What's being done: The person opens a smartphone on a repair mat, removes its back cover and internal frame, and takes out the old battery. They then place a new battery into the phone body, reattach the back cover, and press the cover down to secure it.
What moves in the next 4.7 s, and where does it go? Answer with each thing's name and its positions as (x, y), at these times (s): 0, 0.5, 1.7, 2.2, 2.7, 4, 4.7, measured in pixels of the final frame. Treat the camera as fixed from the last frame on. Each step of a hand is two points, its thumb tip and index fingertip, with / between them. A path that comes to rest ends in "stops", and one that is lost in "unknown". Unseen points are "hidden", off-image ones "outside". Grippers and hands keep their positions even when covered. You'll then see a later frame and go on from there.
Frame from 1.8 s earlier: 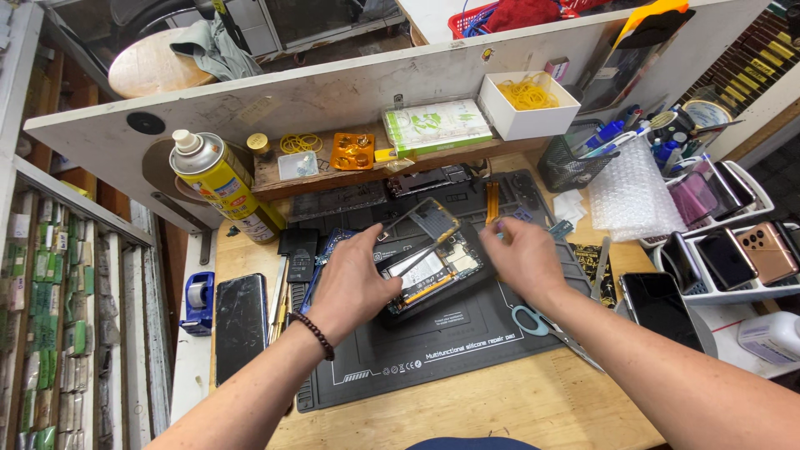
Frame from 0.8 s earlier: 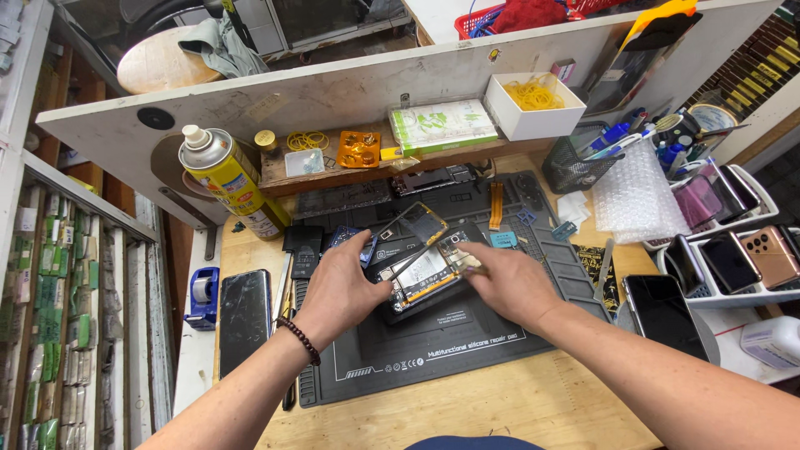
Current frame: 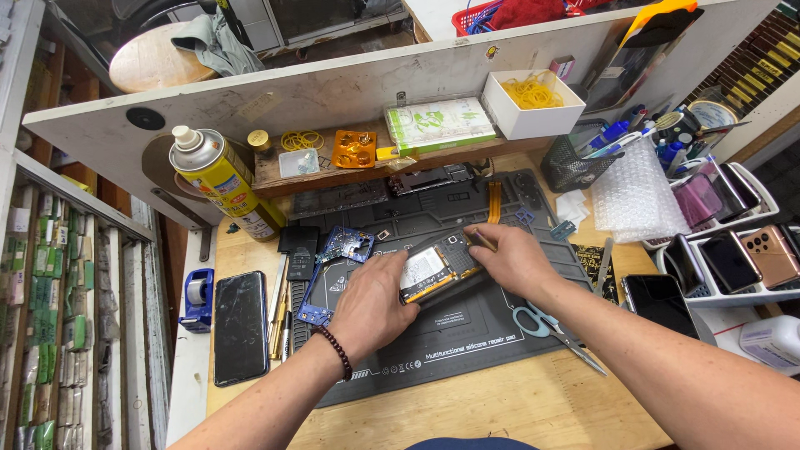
opened black Samsung smartphone: (432, 267) (440, 259) (445, 253) (439, 262) (425, 269) (440, 263) (439, 262)
black plastic inner cover frame: (435, 266) (443, 257) (449, 251) (440, 262) (427, 268) (444, 261) (442, 260)
left hand: (413, 307)/(402, 253) (456, 280)/(424, 226) (459, 276)/(434, 230) (456, 279)/(425, 233) (419, 303)/(385, 251) (449, 290)/(422, 245) (452, 289)/(425, 246)
right hand: (471, 251)/(468, 230) (468, 254)/(453, 226) (489, 255)/(488, 215) (469, 279)/(442, 231) (464, 286)/(437, 232) (481, 280)/(454, 227) (477, 281)/(453, 227)

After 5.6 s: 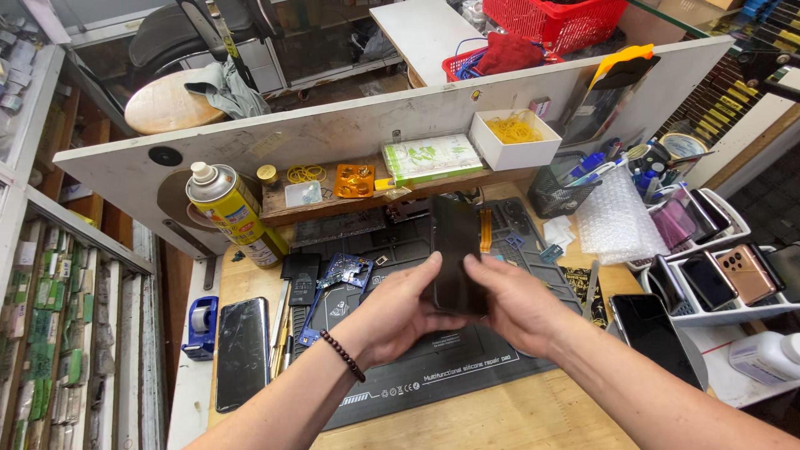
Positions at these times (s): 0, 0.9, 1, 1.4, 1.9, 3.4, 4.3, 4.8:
opened black Samsung smartphone: (455, 254) (439, 262) (438, 261) (449, 262) (451, 261) (441, 245) (438, 264) (441, 263)
left hand: (433, 262)/(461, 276) (429, 265)/(434, 256) (429, 262)/(432, 254) (439, 269)/(438, 252) (442, 265)/(440, 266) (430, 222)/(431, 212) (430, 265)/(427, 261) (428, 270)/(425, 262)
right hand: (472, 262)/(450, 269) (447, 269)/(444, 256) (447, 268)/(444, 254) (463, 270)/(460, 252) (458, 266)/(459, 258) (466, 233)/(463, 216) (450, 274)/(444, 256) (450, 272)/(448, 253)

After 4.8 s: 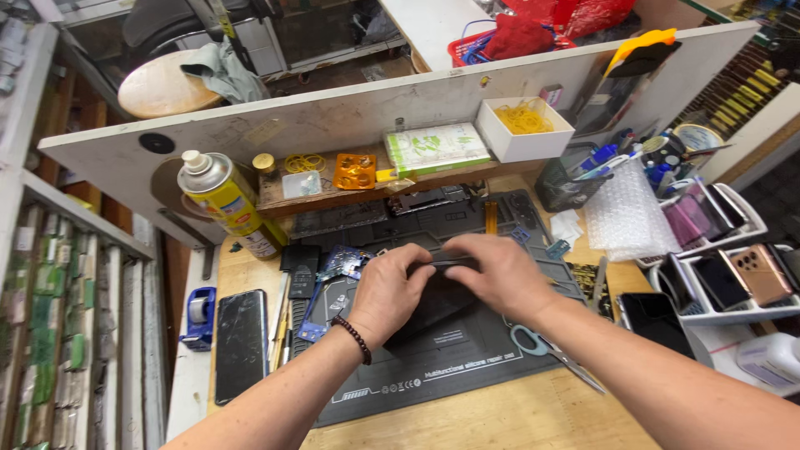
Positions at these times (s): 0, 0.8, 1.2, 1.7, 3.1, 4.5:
opened black Samsung smartphone: (442, 261) (466, 251) (434, 259) (429, 257) stops
left hand: (429, 268)/(426, 260) (451, 272)/(449, 268) (423, 235)/(428, 243) (412, 224)/(420, 246) (402, 214)/(424, 248) (403, 215)/(426, 249)
right hand: (451, 271)/(450, 251) (480, 260)/(475, 239) (445, 274)/(442, 252) (441, 263)/(443, 241) (437, 253)/(434, 235) (439, 254)/(436, 237)

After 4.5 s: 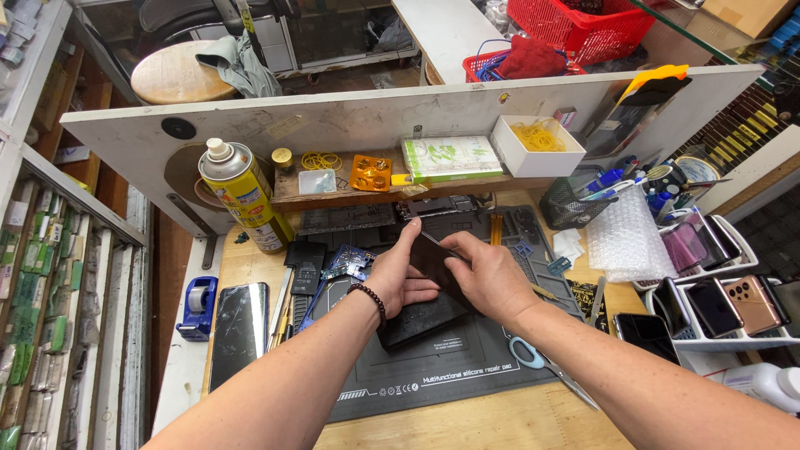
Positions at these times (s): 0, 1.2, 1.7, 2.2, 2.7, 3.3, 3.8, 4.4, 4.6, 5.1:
opened black Samsung smartphone: (436, 264) (435, 264) (457, 266) (460, 269) (451, 275) (449, 269) (457, 267) (462, 255) (457, 257) (456, 262)
left hand: (415, 221)/(433, 255) (415, 219)/(431, 255) (410, 223)/(424, 257) (436, 284)/(447, 279) (427, 285)/(434, 281) (420, 295)/(430, 306) (412, 283)/(424, 298) (431, 298)/(441, 309) (440, 310)/(440, 316) (443, 318)/(443, 320)
right hand: (449, 261)/(447, 244) (448, 260)/(446, 243) (467, 256)/(471, 232) (485, 269)/(474, 264) (478, 280)/(468, 279) (469, 283)/(463, 289) (474, 279)/(471, 283) (476, 275)/(469, 274) (472, 276)/(464, 276) (475, 279)/(466, 281)

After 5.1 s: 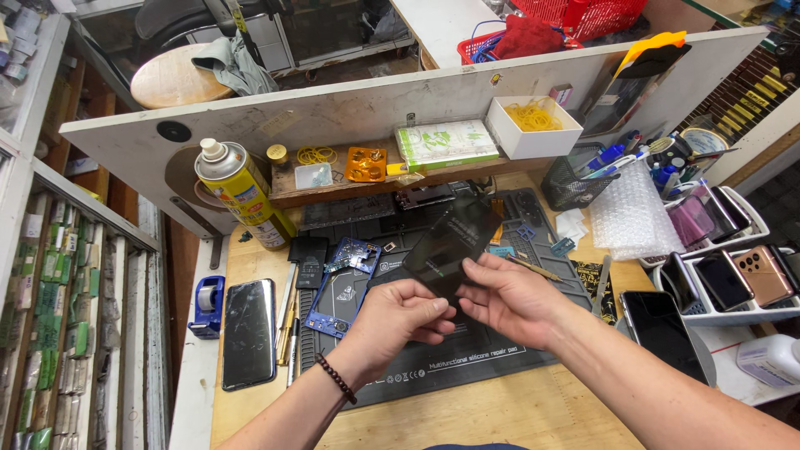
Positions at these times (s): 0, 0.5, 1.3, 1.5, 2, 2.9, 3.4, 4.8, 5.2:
opened black Samsung smartphone: (452, 246) (474, 230) (510, 237) (489, 249) (440, 277) (448, 283) (445, 273) (447, 269) (446, 265)
left hand: (442, 303)/(443, 305) (439, 284)/(442, 282) (441, 252)/(472, 277) (447, 281)/(452, 281) (422, 300)/(418, 278) (450, 317)/(427, 278) (433, 291)/(431, 277) (431, 305)/(431, 273) (442, 310)/(435, 262)
right hand: (473, 262)/(464, 264) (481, 247)/(477, 256) (481, 254)/(460, 251) (466, 269)/(445, 264) (471, 265)/(461, 262) (480, 267)/(468, 272) (471, 250)/(463, 266) (477, 263)/(471, 277) (477, 211)/(474, 218)

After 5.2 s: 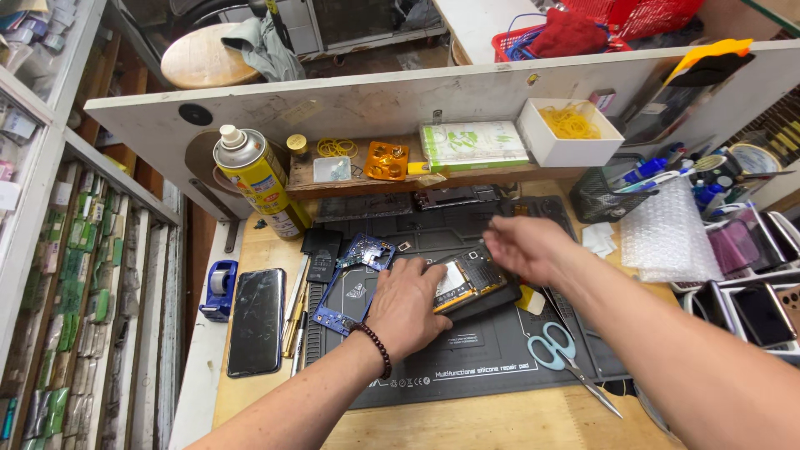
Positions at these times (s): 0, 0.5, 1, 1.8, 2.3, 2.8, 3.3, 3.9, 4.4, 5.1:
opened black Samsung smartphone: (456, 281) (456, 255) (458, 278) (424, 343) stops
silver-white phone chassis with black strips: (456, 196) (457, 194) (473, 228) (474, 261) (472, 259) (469, 249) (466, 241) (463, 235) (460, 237) (456, 226)
left hand: (448, 327)/(445, 273) (447, 313)/(442, 264) (439, 307)/(437, 263) (448, 244)/(473, 242) (447, 246)/(470, 242) (444, 239)/(464, 232) (443, 234)/(463, 227) (439, 228)/(458, 221) (435, 228)/(455, 223) (433, 216)/(452, 210)
right hand: (497, 219)/(493, 226) (454, 190)/(451, 187) (493, 232)/(497, 232) (509, 252)/(504, 246) (492, 242)/(498, 246) (490, 233)/(491, 237) (490, 230)/(489, 229) (482, 215)/(480, 226) (472, 225)/(468, 223) (470, 224)/(464, 225)

